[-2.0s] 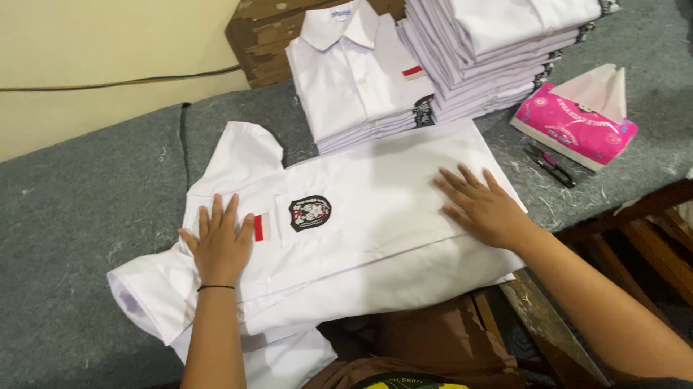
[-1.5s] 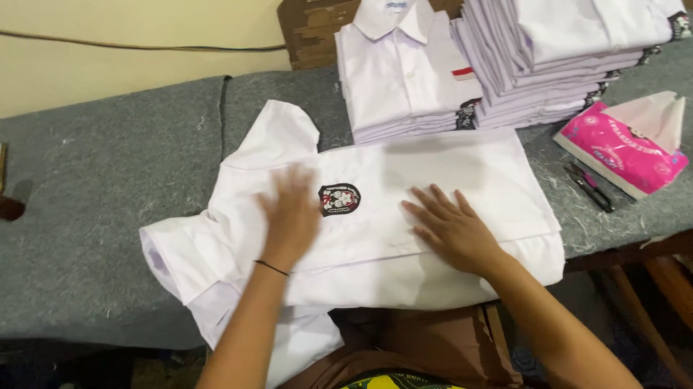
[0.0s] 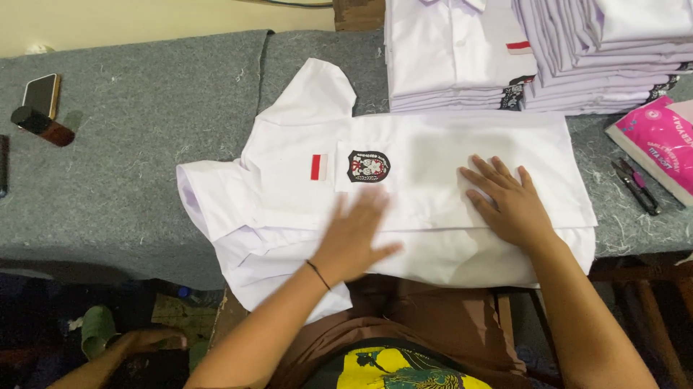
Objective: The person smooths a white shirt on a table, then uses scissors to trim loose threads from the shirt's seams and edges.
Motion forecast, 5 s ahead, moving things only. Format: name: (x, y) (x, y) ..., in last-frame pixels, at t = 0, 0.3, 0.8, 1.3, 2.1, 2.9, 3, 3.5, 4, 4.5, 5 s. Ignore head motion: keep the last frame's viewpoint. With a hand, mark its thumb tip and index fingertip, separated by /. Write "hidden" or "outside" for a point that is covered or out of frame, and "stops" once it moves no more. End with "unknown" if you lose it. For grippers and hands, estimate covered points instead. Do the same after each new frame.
left hand: (402, 246)/(389, 199) (430, 297)/(448, 268) (408, 258)/(421, 228) (293, 185)/(259, 163) (304, 186)/(300, 153) (349, 188)/(340, 154) (355, 198)/(348, 165) (284, 185)/(263, 157) (386, 201)/(377, 172) stops
right hand: (468, 192)/(462, 173) (466, 192)/(462, 173) (467, 195)/(461, 174) (466, 194)/(460, 175) (466, 194)/(460, 176) (472, 193)/(463, 173) (472, 192)/(464, 174) (472, 193)/(465, 174) (383, 202)/(385, 170) (524, 187)/(541, 161) (380, 188)/(386, 155)

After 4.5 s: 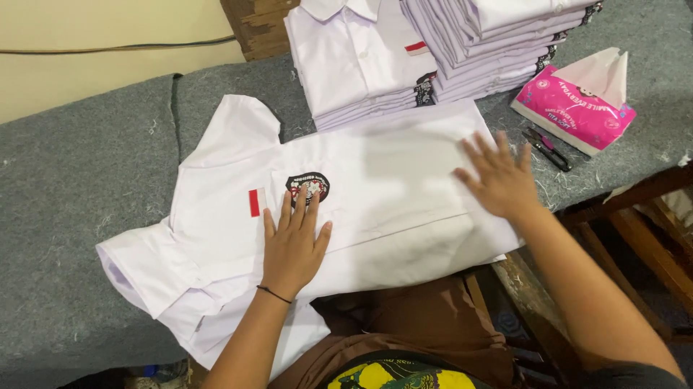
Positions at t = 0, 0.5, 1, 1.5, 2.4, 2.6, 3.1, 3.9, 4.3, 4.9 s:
left hand: (329, 223)/(317, 195) (328, 224)/(316, 195) (330, 224)/(318, 195) (330, 223)/(318, 195) (330, 224)/(318, 195) (330, 224)/(318, 196) (350, 247)/(352, 230) (363, 220)/(364, 217) (364, 213)/(365, 216) (368, 220)/(366, 217)
right hand: (455, 171)/(463, 143) (324, 207)/(322, 172) (429, 141)/(436, 114) (343, 189)/(345, 155) (487, 150)/(493, 122) (463, 187)/(458, 160) (419, 228)/(408, 213) (375, 219)/(374, 219) (381, 217)/(376, 212) (377, 222)/(374, 218)

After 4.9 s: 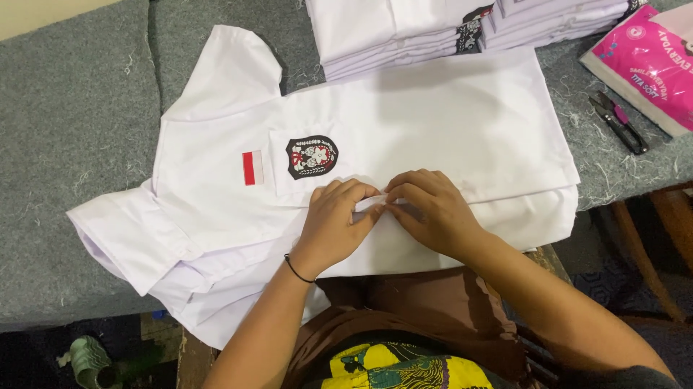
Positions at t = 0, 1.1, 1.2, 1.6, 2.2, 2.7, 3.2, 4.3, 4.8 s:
right hand: (392, 207)/(390, 202) (387, 211)/(389, 205) (387, 211)/(389, 207) (387, 212)/(387, 207) (389, 212)/(389, 208) (390, 212)/(389, 207) (388, 213)/(392, 212) (432, 185)/(427, 183) (612, 133)/(622, 118)

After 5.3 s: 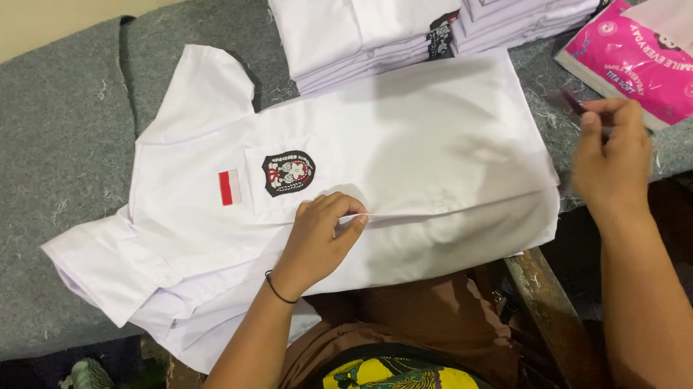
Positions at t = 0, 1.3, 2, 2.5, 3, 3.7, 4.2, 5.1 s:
white short-sleeved shirt with badge: (326, 189) (320, 189) (314, 190) (314, 191) stops
black and pink thread snips: (580, 109) (385, 200) (378, 226) (376, 225) (372, 226) (368, 225) (374, 231) (382, 224)
left hand: (363, 217)/(362, 223) (358, 223)/(357, 210) (354, 221)/(353, 216) (355, 221)/(353, 214) (345, 210)/(353, 215) (346, 211)/(351, 213) (345, 210)/(351, 214) (347, 216)/(346, 205)
right hand: (594, 117)/(591, 110) (381, 207)/(375, 200) (381, 234)/(398, 256) (379, 226)/(392, 259) (383, 221)/(394, 257) (380, 216)/(390, 260) (375, 218)/(380, 246) (370, 223)/(372, 216)

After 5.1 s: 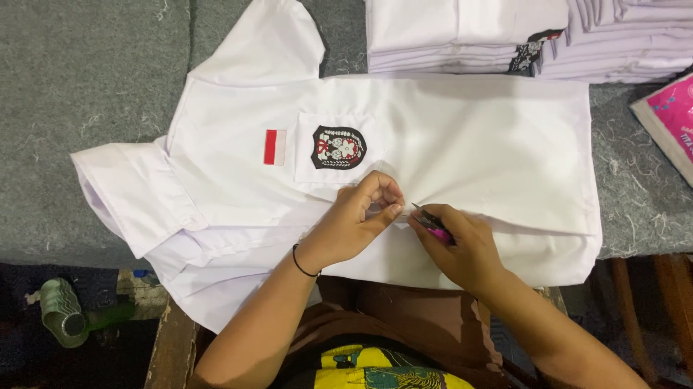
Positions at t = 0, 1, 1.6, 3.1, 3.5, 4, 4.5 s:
black and pink thread snips: (434, 225) (419, 224) (427, 226) (433, 219) (440, 214) (433, 216) (431, 218)
left hand: (400, 208)/(402, 197) (394, 219)/(399, 201) (399, 218)/(401, 200) (403, 221)/(404, 213) (403, 210)/(404, 205) stops
right hand: (415, 221)/(420, 214) (417, 231)/(423, 217) (415, 232)/(421, 214) (419, 219)/(418, 209) (432, 223)/(436, 204) (427, 223)/(431, 204) (426, 222)/(428, 209)

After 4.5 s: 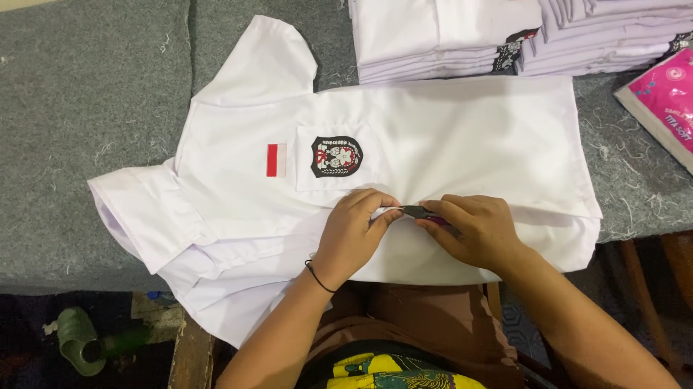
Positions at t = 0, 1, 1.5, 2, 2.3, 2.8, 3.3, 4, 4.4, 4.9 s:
white short-sleeved shirt with badge: (367, 183) (368, 183) (374, 186) (382, 199) (382, 199) (383, 195) (388, 190) stops
black and pink thread snips: (428, 215) (444, 212) (454, 216) (498, 189) (518, 173) (520, 185) (512, 189) (525, 188) (524, 186) (515, 205)
left hand: (399, 210)/(397, 206) (406, 215)/(403, 197) (414, 220)/(415, 212) (373, 218)/(377, 250) (442, 235)/(448, 221) (479, 210)/(478, 208) (480, 217)/(477, 203) (480, 214)/(482, 207) (488, 217)/(488, 200) (479, 205)/(478, 200)
right hand: (423, 219)/(424, 207) (435, 216)/(434, 204) (449, 211)/(436, 211) (518, 171)/(475, 184) (492, 192)/(507, 185) (503, 211)/(507, 194) (493, 204)/(500, 196) (496, 205)/(507, 193) (497, 204)/(508, 193) (524, 209)/(513, 224)

